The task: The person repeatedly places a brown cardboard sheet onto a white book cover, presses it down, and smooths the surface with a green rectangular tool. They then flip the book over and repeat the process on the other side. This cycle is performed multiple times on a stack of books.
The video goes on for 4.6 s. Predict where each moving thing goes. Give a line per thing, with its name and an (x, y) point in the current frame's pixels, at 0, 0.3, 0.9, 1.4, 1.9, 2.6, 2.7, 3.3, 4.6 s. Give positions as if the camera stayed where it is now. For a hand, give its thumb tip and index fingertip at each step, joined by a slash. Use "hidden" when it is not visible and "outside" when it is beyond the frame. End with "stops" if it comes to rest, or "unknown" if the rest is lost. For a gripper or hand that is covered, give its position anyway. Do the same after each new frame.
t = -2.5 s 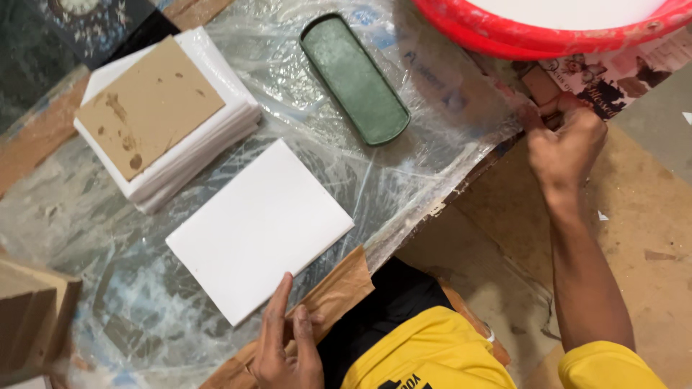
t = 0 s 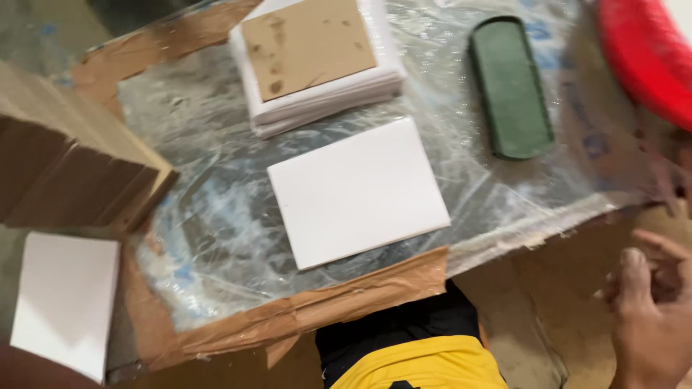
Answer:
brown cardboard sheet: hidden (359, 211) (360, 203) (360, 206) (358, 200) (360, 198) (359, 198) (360, 195) (356, 189)
left hand: (57, 208)/(37, 157) (320, 255)/(327, 231) (326, 267)/(336, 230) (321, 257)/(304, 227) (305, 235)/(282, 211) (298, 212)/(270, 190) (301, 204)/(264, 176) (304, 201)/(268, 174) (290, 180)/(262, 151)
right hand: (626, 250)/(634, 237) (464, 233)/(451, 199) (420, 223)/(419, 190) (419, 211)/(419, 191) (364, 229)/(355, 205) (364, 230)/(356, 206) (363, 228)/(356, 205) (363, 226)/(356, 202) (360, 219)/(354, 197)

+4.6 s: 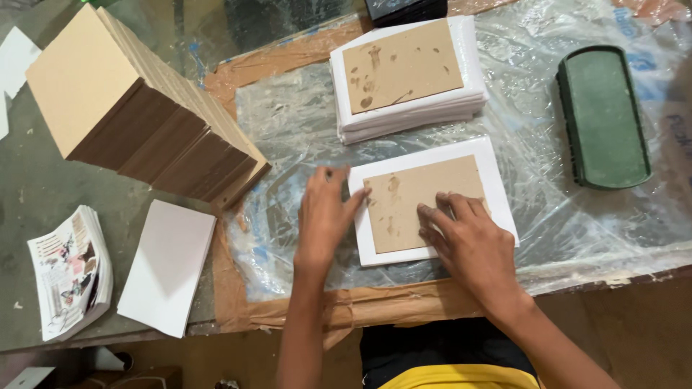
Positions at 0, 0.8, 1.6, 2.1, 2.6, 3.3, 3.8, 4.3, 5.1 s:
brown cardboard sheet: (426, 204) (428, 206) (428, 206) (426, 205) (426, 204) (427, 203) (424, 201) (447, 205) (411, 68)
white cover sheet: (431, 202) (431, 202) (431, 202) (431, 202) (430, 201) (431, 200) (429, 197) (450, 205) (413, 69)
left hand: (367, 187)/(348, 159) (370, 200)/(346, 176) (377, 214)/(346, 187) (376, 215)/(347, 186) (375, 215)/(352, 186) (365, 179)/(356, 184) (378, 204)/(352, 171) (401, 228)/(369, 169) (365, 89)/(342, 53)
right hand: (425, 233)/(423, 211) (425, 234)/(423, 211) (424, 232)/(421, 211) (422, 231)/(418, 209) (420, 229)/(418, 209) (418, 228)/(416, 207) (419, 225)/(419, 202) (541, 262)/(536, 243) (585, 276)/(582, 251)

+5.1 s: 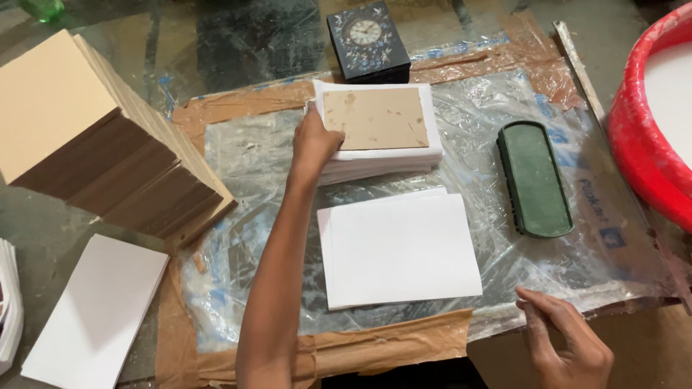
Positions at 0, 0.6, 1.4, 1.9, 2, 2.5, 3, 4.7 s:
green rectangular brush: (535, 179) (535, 179) (535, 179) (578, 210) (554, 166) (565, 195) (472, 215) (551, 178)
brown cardboard sheet: (375, 119) (388, 104) stops
brown cardboard sheet: (52, 105) (52, 105) (52, 105) hidden hidden hidden hidden (105, 28)
white cover sheet: (377, 120) (386, 107) stops
left hand: (334, 131)/(315, 97) (343, 260)/(326, 225) (343, 253)/(328, 206) (347, 263)/(340, 203) (348, 263)/(341, 204) (348, 261)/(340, 206) (343, 262)/(333, 208) (171, 136)/(154, 86)
right hand: (528, 306)/(524, 284) (466, 256)/(478, 221) (514, 200)/(548, 166) (540, 217)/(608, 187) (518, 180)/(572, 150) (520, 230)/(559, 180) (451, 249)/(475, 201) (474, 259)/(471, 230)

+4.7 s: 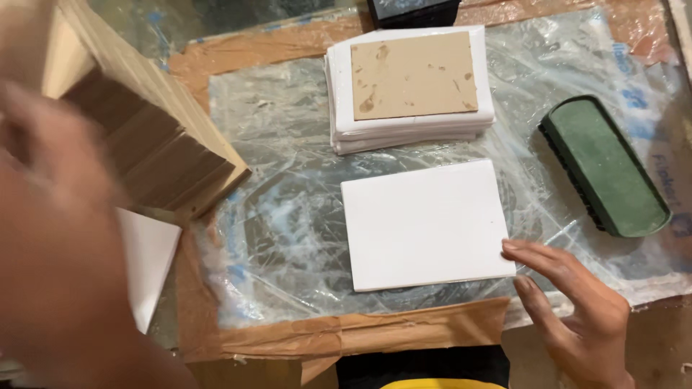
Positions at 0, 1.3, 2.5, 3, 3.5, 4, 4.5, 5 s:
green rectangular brush: (605, 165) (605, 165) (605, 165) (605, 165) (641, 109) outside (592, 142) (589, 153)
brown cardboard sheet: (27, 49) (435, 249) (441, 235) (392, 84) (416, 66) stops
white cover sheet: (428, 226) (428, 226) (447, 235) (394, 86) (416, 70) stops
left hand: (159, 165)/(130, 102) (395, 289)/(403, 255) (401, 253)/(375, 210) (345, 100)/(336, 87) (364, 267)/(350, 207) (367, 262)/(354, 204) (371, 265)/(362, 206) (374, 265)/(364, 208)
right hand: (519, 278)/(517, 244) (498, 277)/(499, 243) (464, 265)/(469, 234) (573, 247)/(586, 212) (666, 166)/(675, 114) outside (576, 192)/(602, 133) (569, 190)/(588, 150)

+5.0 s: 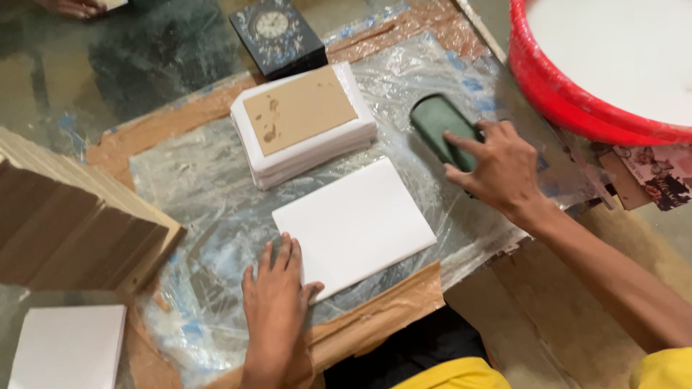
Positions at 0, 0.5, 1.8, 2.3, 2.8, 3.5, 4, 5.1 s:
green rectangular brush: (449, 138) (502, 118) (258, 265) (469, 133) (485, 141) stops
brown cardboard sheet: outside outside outside hidden hidden (350, 214) (356, 211) (365, 235)
left hand: (318, 285)/(294, 237) (318, 285)/(293, 237) (462, 279)/(459, 250) unknown
right hand: (447, 170)/(446, 137) (488, 149)/(499, 114) (253, 299)/(244, 236) (454, 188)/(460, 161) (426, 237)/(414, 207) (415, 232)/(414, 208) (418, 234)/(422, 213) (363, 255)/(355, 226)

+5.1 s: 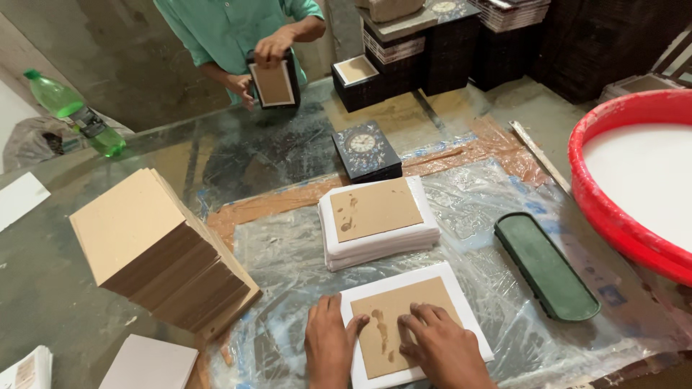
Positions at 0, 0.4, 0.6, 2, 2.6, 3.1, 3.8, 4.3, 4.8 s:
green rectangular brush: (546, 266) (546, 266) (546, 266) (546, 266) (505, 250) (474, 273) (345, 287) (535, 257) (528, 254)
brown cardboard sheet: (411, 327) (407, 328) (407, 331) (366, 208) (360, 200) stops
white cover sheet: (414, 325) (412, 326) (412, 328) (367, 208) (360, 200) stops
left hand: (365, 319)/(338, 292) (364, 319)/(338, 299) (364, 320)/(339, 303) (342, 222)/(332, 197) (353, 344)/(342, 288) (358, 341)/(345, 290) outside/(495, 358) (382, 210)/(358, 187) (380, 219)/(356, 195)
right hand: (406, 350)/(402, 318) (403, 349)/(402, 319) (403, 351)/(402, 321) (509, 327)/(509, 296) (478, 274)/(493, 234) (445, 293)/(454, 253) (341, 312)/(341, 259) (516, 275)/(533, 248) (509, 274)/(529, 247)

